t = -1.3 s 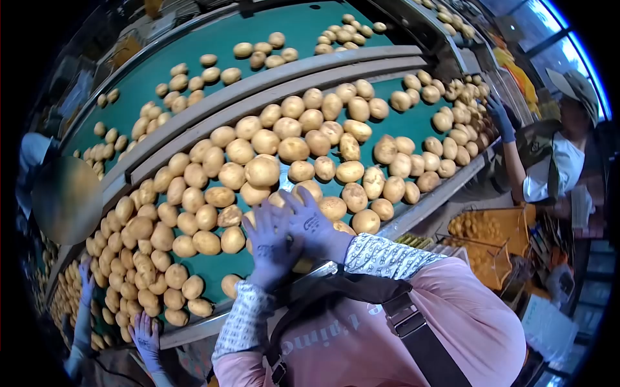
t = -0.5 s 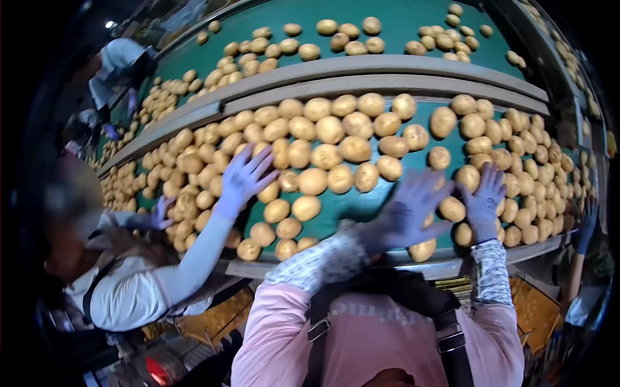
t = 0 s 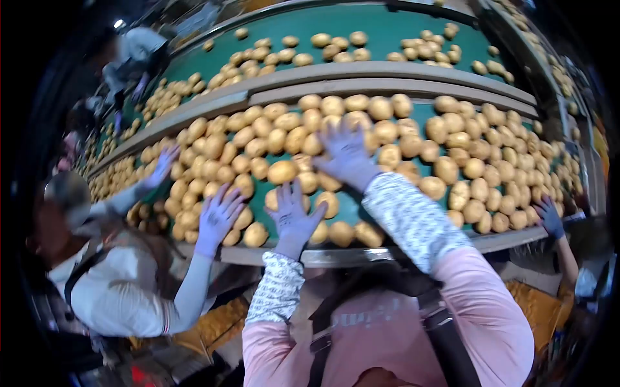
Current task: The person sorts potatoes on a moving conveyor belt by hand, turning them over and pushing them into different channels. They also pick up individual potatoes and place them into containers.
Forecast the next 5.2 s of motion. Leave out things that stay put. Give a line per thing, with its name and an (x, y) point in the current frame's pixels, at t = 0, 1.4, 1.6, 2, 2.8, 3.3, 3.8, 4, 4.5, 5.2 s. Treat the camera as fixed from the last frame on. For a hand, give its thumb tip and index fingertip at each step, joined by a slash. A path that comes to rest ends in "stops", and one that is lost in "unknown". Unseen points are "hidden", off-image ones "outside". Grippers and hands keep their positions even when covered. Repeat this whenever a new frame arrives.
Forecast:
left hand: (325, 206)/(292, 180) (542, 180)/(541, 170) (453, 168)/(437, 154) (490, 193)/(478, 173) (542, 202)/(547, 182) (572, 174)/(571, 162) (545, 182)/(545, 156) (560, 186)/(562, 168) (575, 186)/(574, 176) (578, 202)/(578, 185)
right hand: (314, 159)/(322, 133) (552, 184)/(553, 178) (558, 148)/(558, 141) (465, 170)/(458, 154) (557, 189)/(565, 186) (577, 181)/(580, 179) (552, 180)/(557, 167) (561, 186)/(565, 177) (571, 177)/(574, 175) (578, 189)/(579, 181)

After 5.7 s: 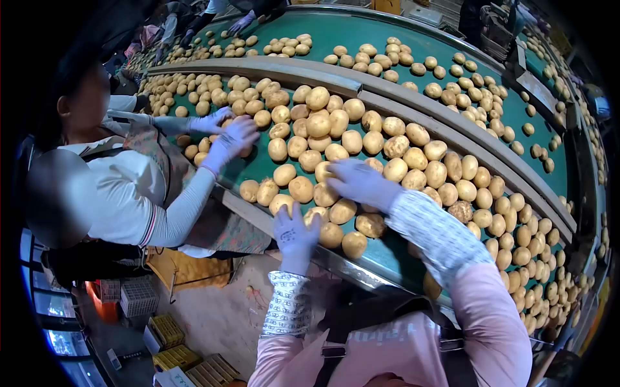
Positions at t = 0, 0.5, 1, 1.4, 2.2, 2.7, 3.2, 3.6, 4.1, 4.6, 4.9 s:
round yellow potato: hidden hidden (348, 234) (415, 258) (541, 301) hidden hidden hidden hidden hidden hidden
bunch of potatoes: hidden hidden (395, 257) (457, 273) (551, 314) (547, 318) hidden hidden hidden hidden hidden
oval yellow potato: hidden hidden hidden hidden hidden (468, 302) (506, 292) (535, 322) (569, 326) hidden hidden
bunch of potatoes: hidden hidden hidden hidden hidden hidden (519, 294) (541, 305) (576, 323) hidden hidden
bunch of potatoes: hidden hidden hidden hidden hidden hidden hidden hidden hidden (559, 323) (538, 310)
left hand: (315, 217)/(296, 204) (297, 192)/(270, 178) (349, 235)/(344, 211) (417, 260)/(409, 244) (543, 291)/(535, 286) (487, 298)/(482, 291) (512, 303)/(494, 293) (541, 320)/(534, 307) (571, 328)/(571, 319) (543, 303)/(542, 300) (532, 300)/(520, 295)
right hand: (331, 181)/(331, 172) (306, 196)/(317, 182) (348, 217)/(356, 204) (432, 242)/(420, 238) (535, 292)/(530, 282) (552, 289)/(550, 281) (496, 279)/(493, 267) (516, 301)/(514, 299) (565, 318)/(565, 312) (582, 296)/(580, 292) (537, 291)/(533, 282)

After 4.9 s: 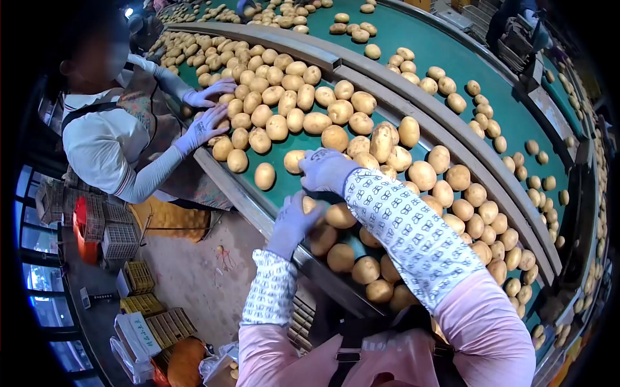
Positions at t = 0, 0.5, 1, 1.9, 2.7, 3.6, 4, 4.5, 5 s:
bunch of potatoes: (344, 232) (439, 294) (495, 328) (474, 329) hidden hidden hidden hidden hidden
bunch of potatoes: hidden hidden hidden hidden hidden hidden hidden (470, 322) (468, 339)
left hand: (324, 206)/(305, 192) (380, 275)/(389, 264) (507, 305)/(507, 302) (460, 342)/(454, 320) (488, 339)/(491, 321) (435, 296)/(428, 277) (450, 331)/(449, 322) (479, 345)/(482, 326) (474, 338)/(464, 328)
right hand: (307, 178)/(311, 171) (343, 222)/(347, 217) (504, 279)/(504, 276) (458, 320)/(461, 311) (523, 338)/(528, 334) (477, 318)/(479, 314) (488, 286)/(487, 276) (481, 333)/(484, 319) (482, 331)/(484, 320)

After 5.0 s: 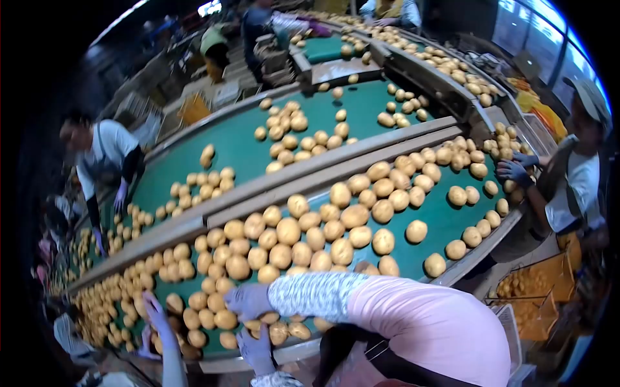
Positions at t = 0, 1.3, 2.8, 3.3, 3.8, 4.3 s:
bunch of potatoes: (276, 327) (485, 191) hidden hidden hidden hidden
left hand: (263, 325)/(247, 327) (478, 205)/(472, 195) (449, 215)/(430, 207) (470, 218)/(459, 200) (493, 191)/(482, 175) (494, 155)/(482, 148)
right hand: (243, 319)/(239, 310) (464, 186)/(464, 187) (472, 212)/(466, 194) (502, 194)/(499, 178) (503, 161)/(501, 152) (513, 177)/(503, 163)

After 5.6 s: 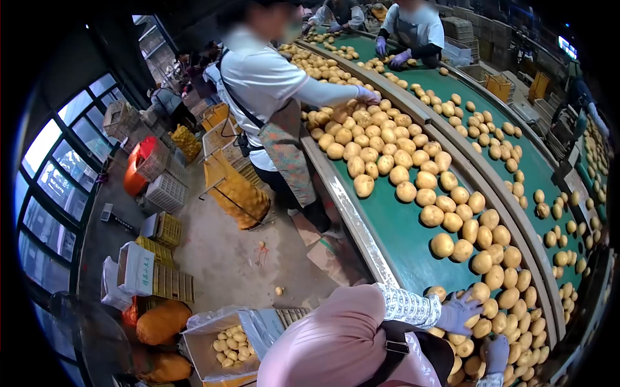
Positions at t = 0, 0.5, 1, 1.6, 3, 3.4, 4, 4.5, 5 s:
left hand: (467, 331)/(480, 305) (430, 294)/(439, 268) (434, 306)/(448, 285) (445, 353)/(472, 349) outside outside outside unknown
right hand: (483, 341)/(488, 343) (437, 303)/(452, 285) (442, 287)/(456, 273) (456, 367)/(484, 360) outside unknown

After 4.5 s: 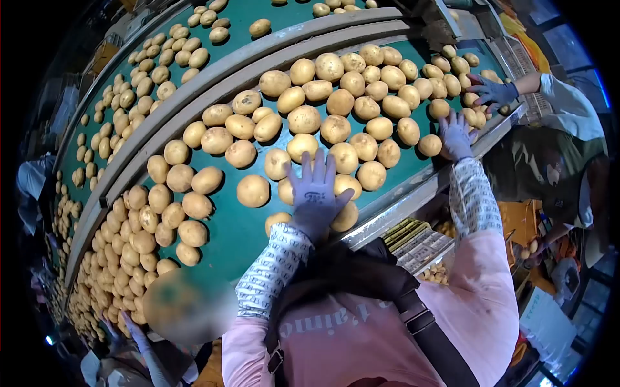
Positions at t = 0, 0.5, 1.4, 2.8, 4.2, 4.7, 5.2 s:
left hand: (350, 192)/(332, 158) (316, 220)/(294, 183) (275, 211)/(247, 207) (438, 153)/(419, 123) (488, 122)/(484, 110) (503, 119)/(502, 108) (524, 166)/(521, 164)
right hand: (438, 118)/(450, 107) (354, 199)/(353, 162) (362, 120)/(343, 101) (456, 152)/(450, 123) (510, 105)/(506, 92) (530, 104)/(527, 95) (548, 150)/(543, 151)

